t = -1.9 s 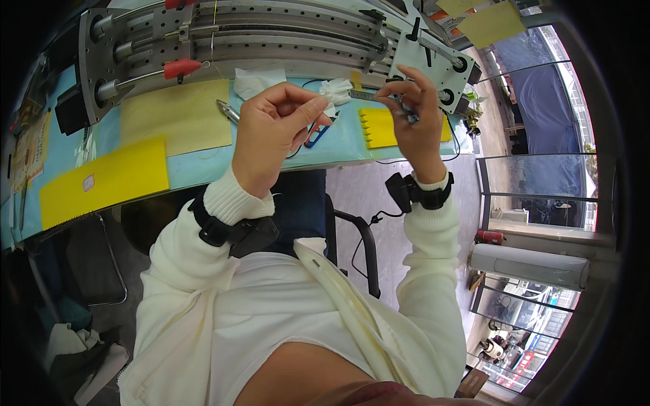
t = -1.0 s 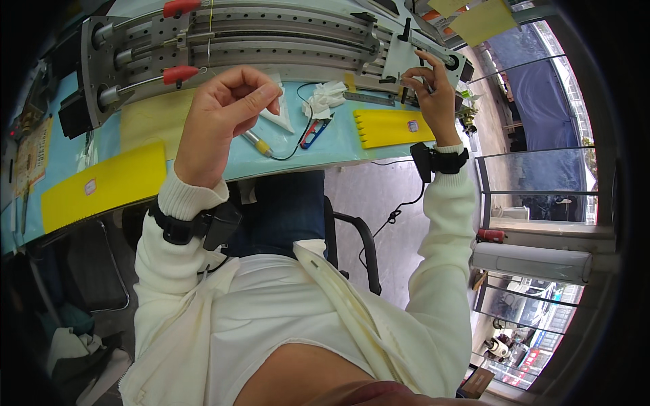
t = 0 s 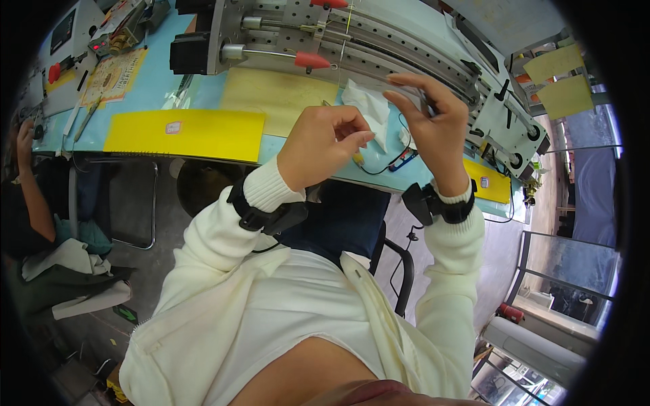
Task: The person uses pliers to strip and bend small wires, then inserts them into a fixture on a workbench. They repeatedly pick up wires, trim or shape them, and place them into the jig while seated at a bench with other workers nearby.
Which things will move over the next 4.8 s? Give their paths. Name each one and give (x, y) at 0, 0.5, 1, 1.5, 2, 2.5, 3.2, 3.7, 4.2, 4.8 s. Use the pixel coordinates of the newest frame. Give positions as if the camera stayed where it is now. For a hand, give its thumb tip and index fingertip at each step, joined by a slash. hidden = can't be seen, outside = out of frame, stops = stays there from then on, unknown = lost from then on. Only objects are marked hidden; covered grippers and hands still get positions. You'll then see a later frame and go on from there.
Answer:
small dark metal thread snips: (428, 105) (473, 189) (501, 185) (514, 210) (508, 203) (499, 193) (490, 156) (467, 170) (470, 159) (463, 166)
left hand: (367, 136)/(363, 139) (441, 163)/(435, 159) (448, 145)/(447, 119) (434, 195)/(450, 188) (435, 197)/(445, 189) (469, 199)/(468, 189) (455, 138)/(449, 136) (445, 127)/(442, 132) (432, 111)/(434, 112) (432, 118)/(431, 119)
right hand: (391, 93)/(394, 74) (453, 166)/(480, 140) (496, 169)/(521, 167) (506, 205)/(517, 202) (508, 203)/(516, 196) (489, 191)/(499, 173) (470, 144)/(488, 123) (458, 136)/(487, 115) (453, 125)/(491, 103) (449, 133)/(489, 112)

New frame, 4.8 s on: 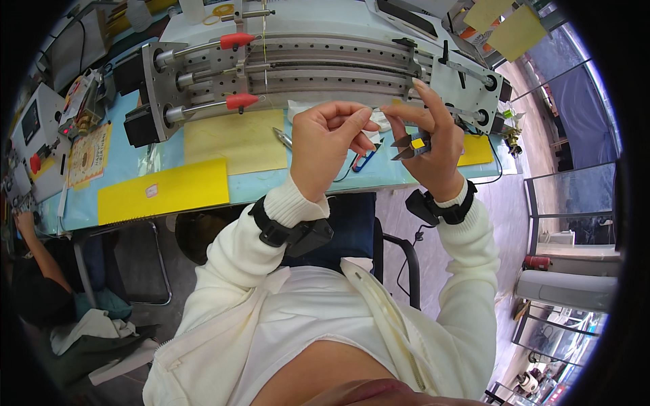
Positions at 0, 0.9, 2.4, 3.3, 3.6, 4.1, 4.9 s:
small dark metal thread snips: (410, 146) (414, 154) (392, 157) (416, 153) (408, 154) (413, 154) (471, 50)
left hand: (366, 111)/(369, 111) (373, 117)/(377, 122) (366, 122)/(369, 129) (368, 121)/(372, 125) (370, 122)/(372, 126) (368, 118)/(371, 120) (295, 41)/(307, 41)
right hand: (390, 119)/(415, 85) (397, 131)/(416, 99) (390, 148)/(401, 98) (388, 130)/(424, 92) (386, 131)/(415, 93) (393, 130)/(418, 93) (452, 70)/(456, 32)

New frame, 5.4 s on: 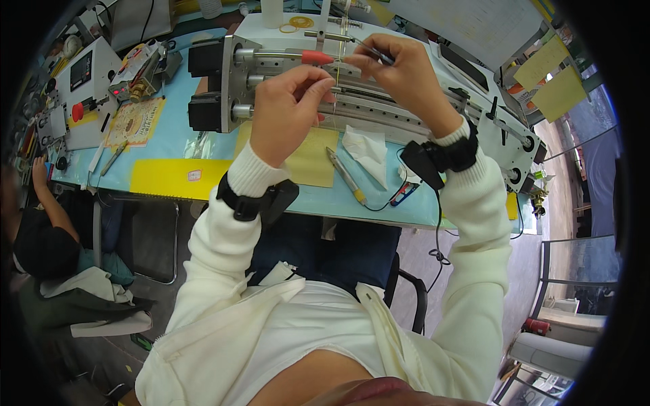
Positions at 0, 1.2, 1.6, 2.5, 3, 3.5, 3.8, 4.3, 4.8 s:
small dark metal thread snips: (376, 53) (522, 150) (525, 174) (398, 56) (439, 64) (425, 116) (379, 149) (388, 97) (418, 120)
left hand: (328, 84)/(333, 87) (448, 114)/(440, 109) (339, 91)/(330, 82) (337, 92)/(328, 100) (328, 89)/(322, 88) (309, 60)/(302, 70) (328, 154)/(322, 140) (350, 156)/(353, 166) (297, 135)/(292, 135)
right hand: (351, 66)/(359, 60) (508, 139)/(527, 131) (510, 158)/(520, 150) (362, 62)/(367, 60) (409, 60)/(410, 51) (394, 107)/(393, 100) (359, 149)/(360, 133) (362, 99)/(367, 99) (389, 113)/(390, 107)

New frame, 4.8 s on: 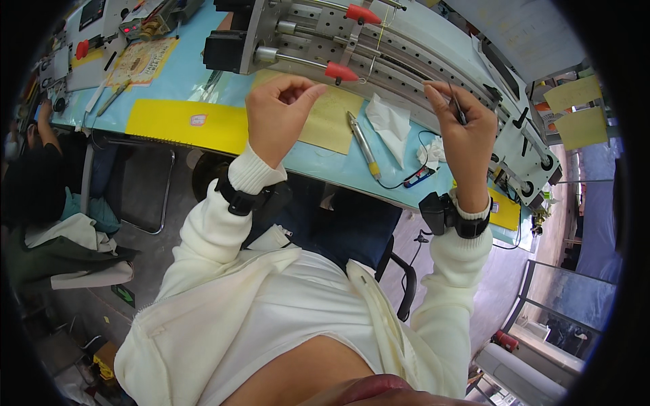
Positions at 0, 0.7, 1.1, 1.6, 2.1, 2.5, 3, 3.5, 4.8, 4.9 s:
small dark metal thread snips: (457, 106) (429, 201) (410, 202) (435, 208) (451, 219) (483, 233) (427, 193) (351, 130) (380, 141) (379, 140)
silver soldering pen with yellow end and black cord: (364, 145) (364, 145) (364, 145) (364, 145) (364, 145) (364, 145) (364, 145) (357, 124) (372, 128) (372, 128)
left hand: (322, 92)/(316, 91) (193, 105)/(207, 128) (168, 156)/(178, 171) (165, 157)/(161, 145) (296, 150)/(298, 139) (364, 183)/(365, 179) (365, 176)/(366, 172) (322, 138)/(324, 134) (323, 127)/(323, 125) (323, 128)/(323, 126)
right hand: (429, 91)/(430, 85) (406, 187)/(406, 183) (387, 193)/(387, 188) (413, 195)/(412, 189) (437, 208)/(436, 203) (469, 221)/(467, 217) (408, 182)/(401, 178) (354, 138)/(363, 119) (363, 134)/(365, 123) (363, 134)/(365, 123)

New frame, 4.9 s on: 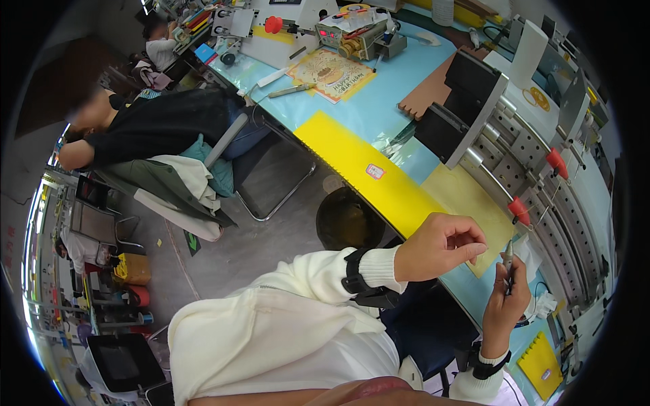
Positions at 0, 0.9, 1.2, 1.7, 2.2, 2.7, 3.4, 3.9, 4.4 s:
small dark metal thread snips: (509, 279) (504, 280) (513, 282) (532, 272) (546, 270) (536, 264) (519, 282) (516, 283) (522, 286)
silver soldering pen with yellow end and black cord: (509, 264) (505, 265) (513, 265) (526, 262) (537, 262) (525, 257) (515, 272) (514, 266) (519, 271)
left hand: (480, 252)/(480, 249) (479, 248)/(478, 245) (482, 237)/(481, 234) (477, 197)/(477, 181) (501, 227)/(504, 225) (508, 247)/(509, 245) (512, 233)/(516, 228) unknown
right hand: (500, 266)/(507, 258) (496, 266)/(506, 254) (502, 265)/(511, 254) (510, 243)/(511, 247) (529, 241)/(529, 233) (519, 236)/(523, 225) (503, 260)/(511, 245) (508, 265)/(516, 246) (513, 268)/(521, 247)

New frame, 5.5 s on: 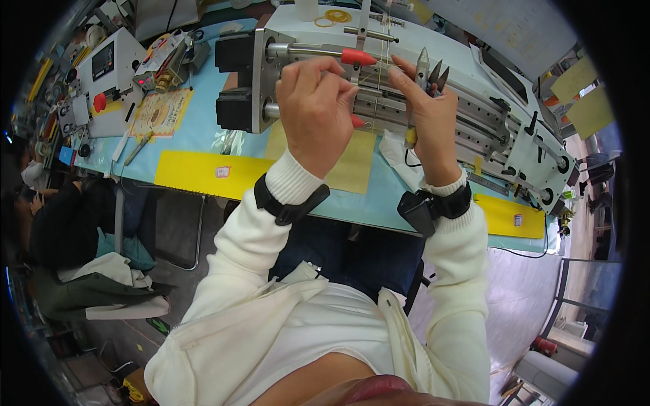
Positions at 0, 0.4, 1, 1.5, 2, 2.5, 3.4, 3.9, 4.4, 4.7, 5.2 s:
small dark metal thread snips: (438, 79) (422, 81) (418, 110) (413, 111) (417, 117) (374, 178) (388, 137) (382, 134) (382, 132) (425, 124) (416, 81)
silver soldering pen with yellow end and black cord: (417, 93) (401, 99) (407, 122) (400, 119) (402, 125) (372, 178) (376, 184) stops
left hand: (352, 87)/(348, 85) (375, 90)/(369, 94) (376, 77)/(371, 74) (366, 84)/(366, 80) (368, 86)/(366, 83) (333, 125)/(337, 115) (374, 114)/(368, 113) (378, 111)/(369, 109) (375, 115)/(367, 115) (342, 98)/(337, 94) (374, 74)/(372, 69)
right hand: (394, 72)/(392, 67) (378, 79)/(374, 75) (375, 110)/(377, 102) (386, 105)/(381, 94) (387, 110)/(382, 98) (364, 186)/(362, 159) (392, 152)/(388, 129) (389, 150)/(383, 128) (390, 152)/(382, 128) (419, 136)/(423, 112) (412, 92)/(414, 69)

